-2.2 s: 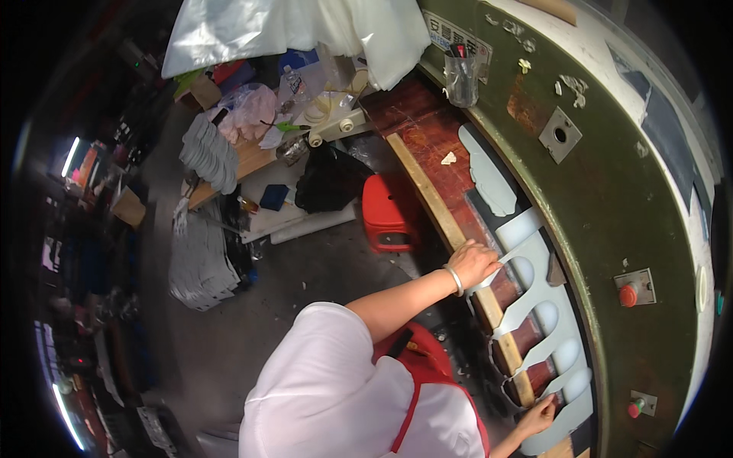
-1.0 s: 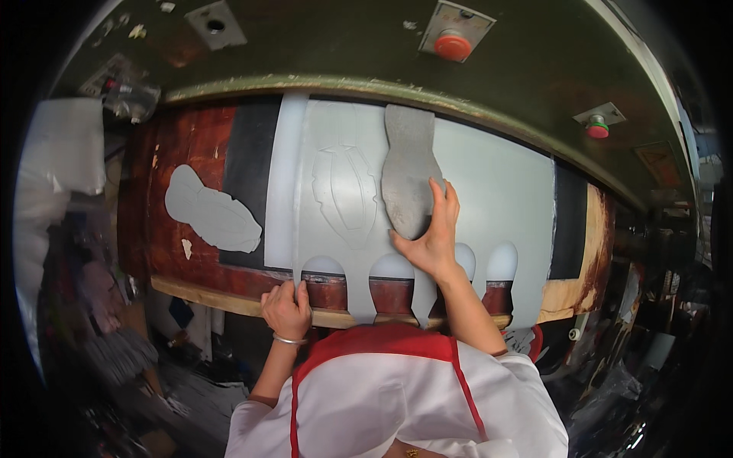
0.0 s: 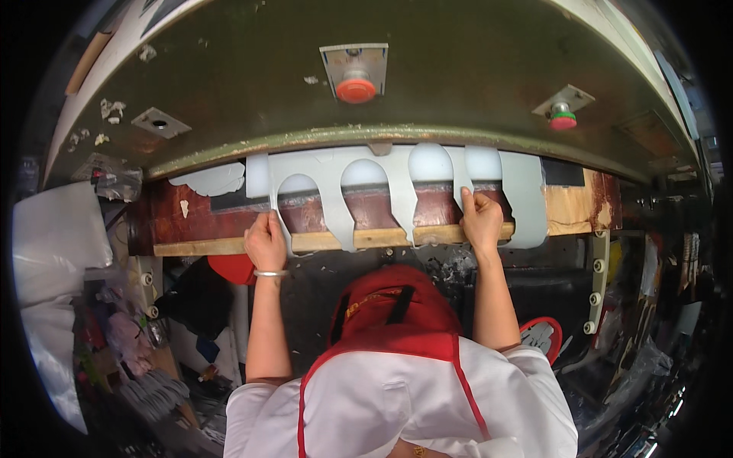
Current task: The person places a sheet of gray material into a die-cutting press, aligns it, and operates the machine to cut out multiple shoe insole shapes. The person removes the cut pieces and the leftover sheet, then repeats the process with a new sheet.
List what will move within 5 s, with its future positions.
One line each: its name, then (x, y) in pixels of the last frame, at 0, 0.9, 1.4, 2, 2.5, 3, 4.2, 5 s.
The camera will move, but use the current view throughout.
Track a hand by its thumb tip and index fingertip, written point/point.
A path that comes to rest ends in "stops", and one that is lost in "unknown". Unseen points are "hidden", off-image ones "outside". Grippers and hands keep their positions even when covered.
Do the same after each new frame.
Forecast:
insole-shaped cutting die: (380, 149) (408, 227) (433, 188) (436, 149) (436, 149) (422, 190) hidden (485, 173)
gray sheet with cutouts: (395, 172) (403, 250) (398, 227) (380, 185) (390, 179) (398, 217) (369, 187) (396, 179)
sliding wooden press table: (378, 218) (376, 337) (376, 309) (385, 219) (388, 224) (396, 306) (392, 204) (451, 371)
left hand: (272, 213)/(274, 221) (291, 331)/(285, 328) (283, 297)/(277, 295) (262, 207)/(260, 218) (261, 224)/(267, 235) (270, 294)/(265, 294) (250, 206)/(255, 211) (238, 240)/(242, 234)
right hand: (465, 193)/(467, 213) (417, 305)/(448, 232) (439, 231)/(477, 178) (524, 122)/(575, 125) (449, 231)/(453, 230) (412, 244)/(442, 198) (523, 109)/(584, 119) (516, 224)/(514, 230)

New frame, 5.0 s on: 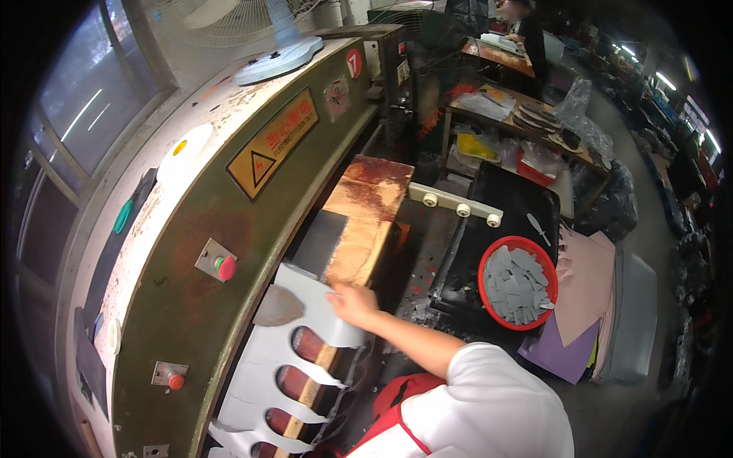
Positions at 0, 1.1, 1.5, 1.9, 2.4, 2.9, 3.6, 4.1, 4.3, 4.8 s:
insole-shaped cutting die: (276, 306) (387, 258) (396, 267) stops
gray sheet with cutouts: (273, 355) (335, 388) (330, 385) (332, 391) (328, 396) (325, 404) (328, 412) (346, 419) (347, 419) (356, 397)
bunch of gray insole cutouts: hidden (338, 362) (338, 362) (338, 362) (275, 355) (329, 410) (330, 411) (315, 404) (309, 399) (183, 417)
left hand: outside outside (381, 364)/(373, 342) (405, 383)/(386, 351) (280, 359)/(276, 347) (354, 425)/(358, 399) (320, 411)/(336, 390) (305, 404)/(310, 387) (301, 402)/(304, 391) (178, 408)/(172, 396)
right hand: (329, 294)/(338, 293) (417, 282)/(408, 250) (405, 324)/(395, 290) (425, 334)/(393, 322) (422, 311)/(412, 288) (399, 398)/(395, 399) (397, 408)/(412, 395) (377, 390)/(406, 387) (379, 388)/(408, 386) (402, 364)/(429, 362)

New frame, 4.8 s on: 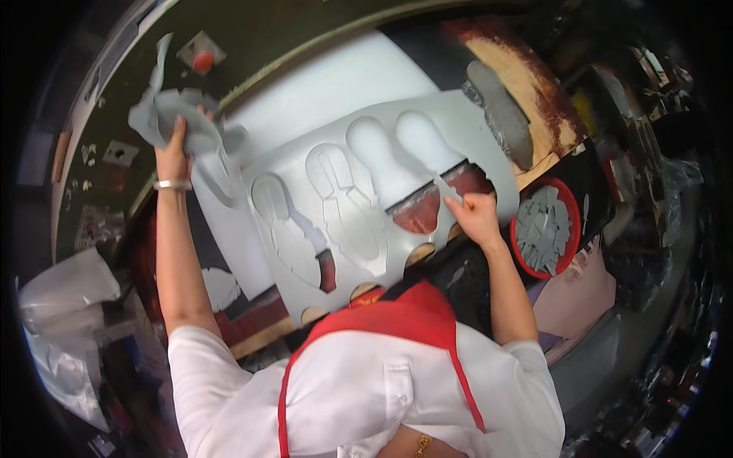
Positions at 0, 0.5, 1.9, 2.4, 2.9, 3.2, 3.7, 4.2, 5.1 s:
gray sheet with cutouts: (376, 200) (373, 195) (382, 198) (394, 201) (381, 211) (372, 197) (411, 185) (370, 190) (499, 381)
bunch of gray insole cutouts: (183, 120) (216, 102) (157, 106) (285, 243) (236, 189) (99, 249) (199, 289) hidden hidden
left hand: (182, 117)/(183, 105) (197, 81)/(206, 77) (117, 86)/(122, 72) (292, 274)/(306, 261) (243, 204)/(246, 197) (88, 253)/(86, 238) (222, 297)/(218, 275) (265, 290)/(260, 280) (542, 389)/(549, 373)
right hand: (444, 197)/(469, 213) (415, 226)/(423, 218) (356, 256)/(350, 237) (328, 265)/(315, 230) (347, 233)/(339, 218) (401, 217)/(398, 198) (507, 165)/(518, 152) (491, 160)/(506, 152) (466, 456)/(450, 452)

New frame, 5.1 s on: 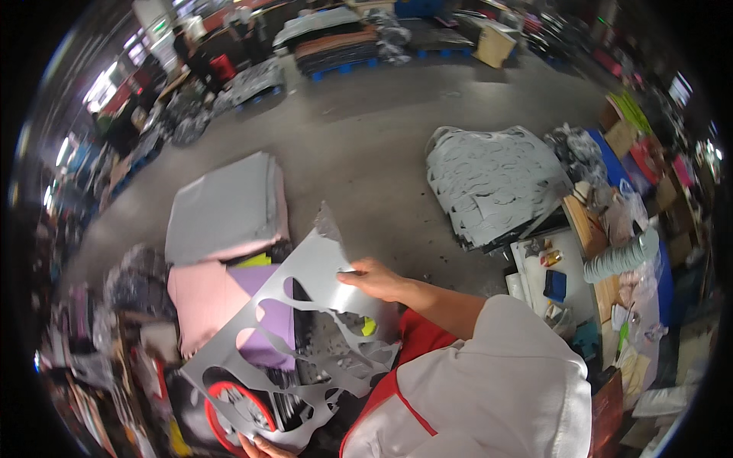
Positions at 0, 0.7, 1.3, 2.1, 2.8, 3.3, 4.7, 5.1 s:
gray sheet with cutouts: (292, 332) (405, 199) (494, 155) (491, 176) (491, 176) (491, 176) hidden hidden
whole gray sheet: (223, 208) (223, 208) (223, 208) (223, 208) (239, 214) (212, 191) (361, 237) (417, 370)
left hand: (254, 439)/(246, 431) (336, 156)/(334, 143) (465, 50)/(469, 43) (315, 235)/(316, 240) (272, 243)/(277, 257) (235, 201)/(243, 207) (446, 266)/(424, 282) (528, 395)/(513, 416)
right hand: (336, 276)/(358, 284) (477, 185)/(478, 179) (579, 158)/(584, 156) (430, 208)/(430, 208) (384, 162)/(387, 165) (372, 160)/(374, 163) (341, 229)/(341, 231) (339, 346)/(345, 350)

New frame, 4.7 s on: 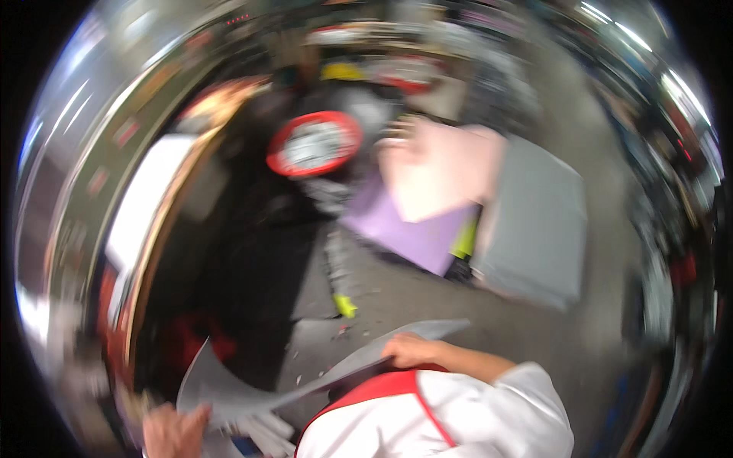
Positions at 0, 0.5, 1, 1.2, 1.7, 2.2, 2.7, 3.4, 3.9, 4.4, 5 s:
insole-shaped cutting die: hidden (202, 122) (202, 122) (202, 122) (202, 122) (202, 122) (203, 123) (156, 172) (122, 240) (120, 233) (120, 233)
whole gray sheet: (309, 384) (191, 322) (138, 215) (160, 220) (164, 213) (164, 211) (163, 211) (156, 217) (164, 208) stops
sliding wooden press table: (160, 223) (160, 223) (160, 223) (160, 223) (160, 223) (160, 223) (160, 223) (160, 223) (160, 223) (152, 226) (162, 175)
left hand: (190, 405)/(192, 385) (108, 348)/(108, 332) (102, 232)/(93, 222) (151, 289)/(149, 302) (123, 268)/(120, 272) (145, 273)/(141, 280) (140, 268)/(139, 277) (142, 261)/(138, 266) (143, 261)/(136, 262) (139, 264)/(135, 265) (130, 274)/(131, 278)
right hand: (393, 361)/(393, 360) (287, 283)/(283, 285) (191, 169)/(192, 169) (215, 167)/(217, 164) (176, 139)/(178, 129) (209, 145)/(216, 142) (220, 134)/(222, 119) (181, 174)/(180, 154) (143, 252)/(131, 233) (137, 134)/(148, 115) (143, 201)/(146, 192)

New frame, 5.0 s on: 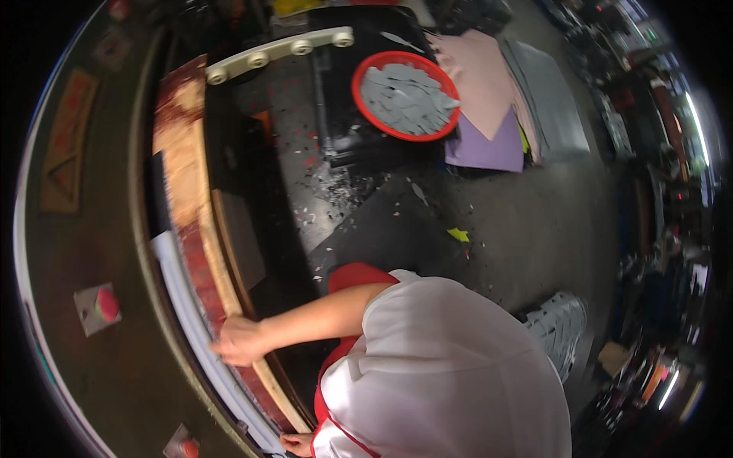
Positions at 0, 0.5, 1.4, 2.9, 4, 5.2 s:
insole-shaped cutting die: (258, 425) (258, 425) (249, 395) (235, 388) (213, 352) (218, 354)
sliding wooden press table: (223, 292) (278, 299) (353, 349) (285, 319) (314, 343) (319, 339)
left hand: (277, 427)/(276, 428) (326, 420)/(323, 419) (361, 390)/(358, 392) (328, 408)/(327, 408) (335, 406)/(333, 405) (347, 405)/(346, 405)
right hand: (229, 356)/(218, 341) (270, 381)/(255, 373) (294, 371)/(248, 379) (267, 374)/(231, 374) (134, 302)/(106, 247) (246, 326)/(203, 316)

